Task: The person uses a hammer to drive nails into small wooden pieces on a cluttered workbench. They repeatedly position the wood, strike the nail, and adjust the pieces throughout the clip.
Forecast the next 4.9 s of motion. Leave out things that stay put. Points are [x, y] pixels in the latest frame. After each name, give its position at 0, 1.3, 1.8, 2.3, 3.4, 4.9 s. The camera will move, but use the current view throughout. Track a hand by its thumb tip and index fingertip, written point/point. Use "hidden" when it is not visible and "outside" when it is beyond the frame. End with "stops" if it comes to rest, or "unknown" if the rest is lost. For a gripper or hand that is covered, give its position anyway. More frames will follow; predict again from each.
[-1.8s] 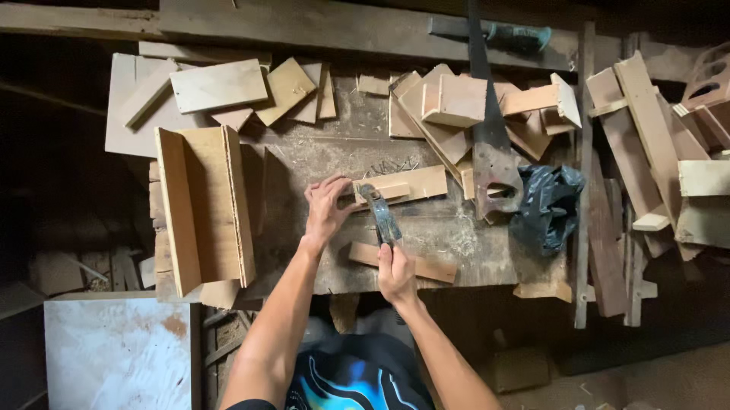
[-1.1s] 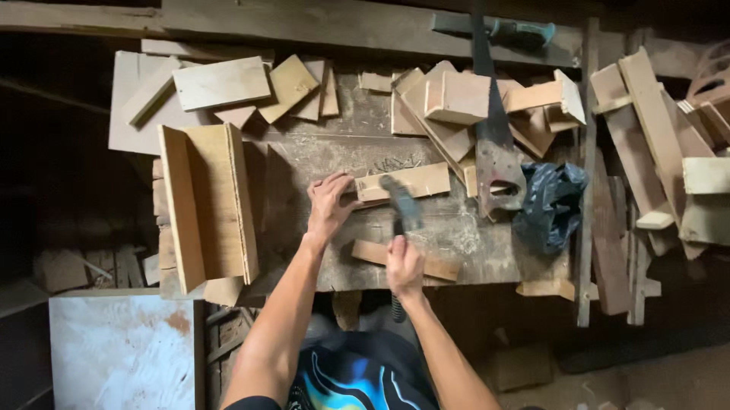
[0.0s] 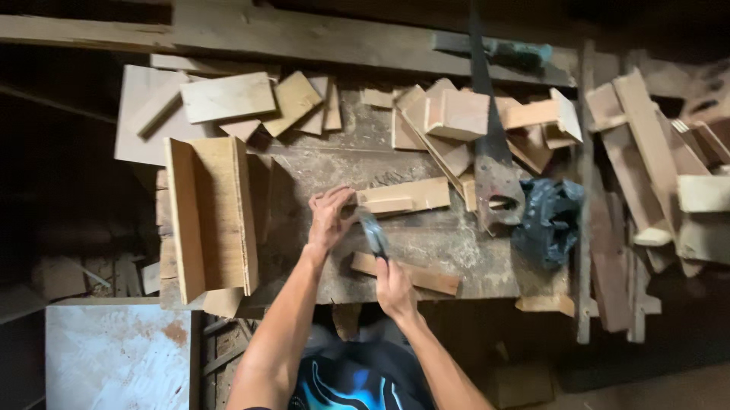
claw hammer with black handle: [375, 239] [415, 241] [385, 234] [396, 233] [401, 232] [393, 227]
small narrow wooden strip: [386, 206] [388, 204] [391, 204] [373, 220] [381, 194] [385, 197]
long pale plywood board: [398, 198] [398, 198] [403, 196] [399, 207] [383, 190] [385, 192]
left hand: [357, 216]/[353, 190] [362, 214]/[352, 189] [347, 210]/[355, 189] [359, 236]/[336, 204] [365, 207]/[361, 193] [359, 215]/[350, 187]
right hand: [379, 259]/[377, 260] [417, 263]/[407, 279] [386, 261]/[395, 257] [397, 247]/[401, 252] [401, 251]/[405, 265] [396, 243]/[396, 254]

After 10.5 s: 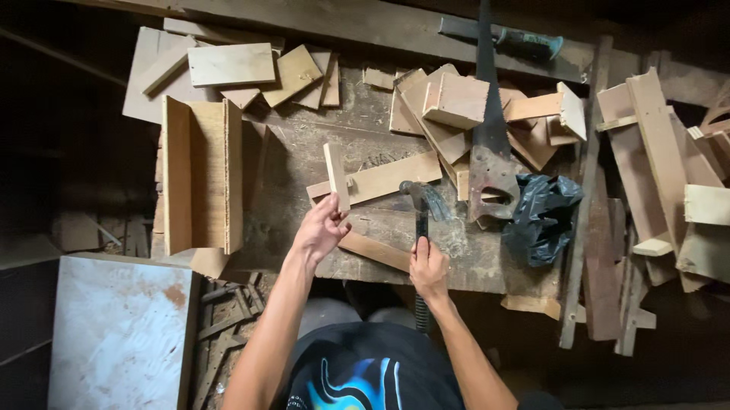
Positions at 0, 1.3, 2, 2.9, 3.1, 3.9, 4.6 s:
claw hammer with black handle: [421, 218] [415, 227] [388, 220] [372, 218] stops
small narrow wooden strip: [336, 178] [371, 187] [375, 187] stops
left hand: [331, 197]/[341, 195] [358, 202]/[349, 178] [348, 202]/[339, 176] stops
right hand: [417, 243]/[414, 251] [417, 246]/[409, 261] [390, 238]/[389, 249] [377, 236]/[384, 241] [379, 236]/[387, 240] [381, 235]/[389, 241] [377, 232]/[382, 237]

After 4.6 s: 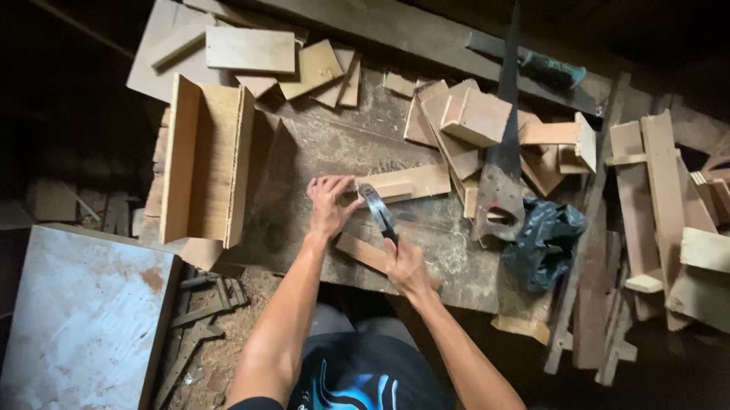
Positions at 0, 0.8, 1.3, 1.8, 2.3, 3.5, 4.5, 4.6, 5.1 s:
right hand: [385, 235]/[388, 241] [388, 235]/[388, 233] [388, 232]/[388, 228] [386, 236]/[386, 233] [385, 237]/[389, 244] [382, 236]/[389, 252] [386, 236]/[391, 241] [387, 235]/[391, 237] [385, 230]/[385, 226]

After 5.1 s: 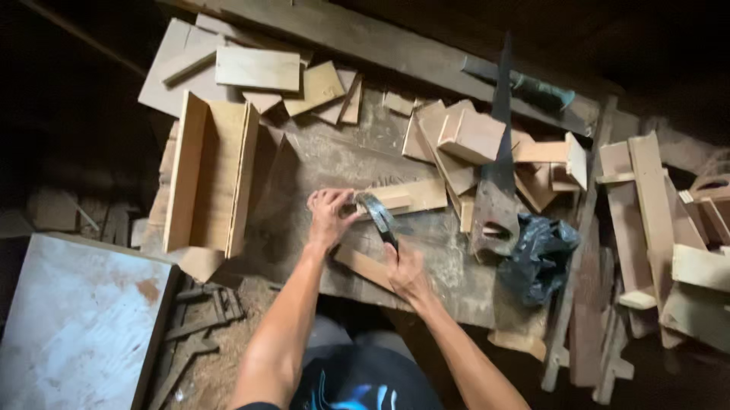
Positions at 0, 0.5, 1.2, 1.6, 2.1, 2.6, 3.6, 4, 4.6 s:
claw hammer with black handle: [383, 224] [380, 227] [379, 224] [405, 228] [401, 244] [394, 251] [392, 234] [386, 229] [379, 227]
right hand: [386, 240]/[386, 237] [386, 240]/[392, 245] [385, 246]/[389, 251] [404, 249]/[400, 262] [403, 265]/[396, 284] [399, 270]/[395, 289] [392, 252]/[392, 268] [387, 247]/[389, 259] [380, 244]/[383, 251]

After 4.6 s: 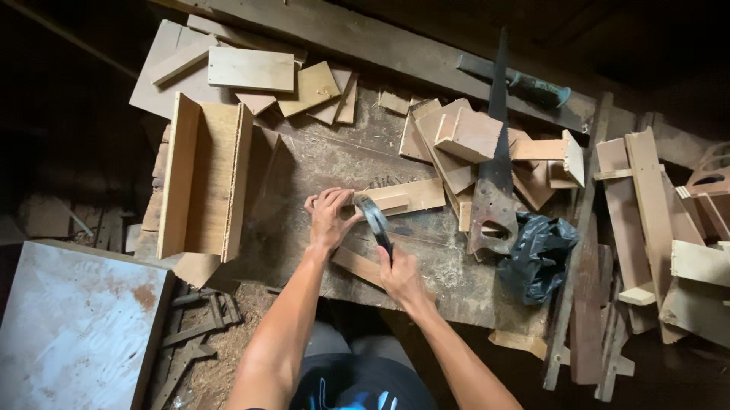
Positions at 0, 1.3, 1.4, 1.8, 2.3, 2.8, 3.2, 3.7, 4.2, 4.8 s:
claw hammer with black handle: [379, 229] [380, 230] [395, 231] [406, 248] [380, 248] [395, 251] [393, 239] [380, 233] stops
small narrow wooden strip: [383, 203] [383, 203] [384, 203] [395, 216] stops
long pale plywood board: [387, 199] [387, 199] [387, 199] [392, 198] [395, 205] [397, 217] [402, 214] [396, 214] stops
left hand: [359, 216]/[351, 191] [359, 217]/[352, 192] [359, 215]/[351, 190] [349, 221]/[337, 184] [333, 228]/[339, 195] [333, 221]/[342, 194] [360, 222]/[362, 200] [358, 223]/[362, 192] [355, 220]/[359, 189] [360, 220]/[360, 190]
right hand: [380, 247]/[382, 254] [385, 251]/[390, 262] [395, 255]/[399, 268] [407, 267]/[407, 276] [380, 268]/[384, 279] [395, 270]/[400, 280] [391, 259]/[392, 268] [381, 251]/[384, 260] [383, 255]/[385, 263] [385, 257]/[389, 264]

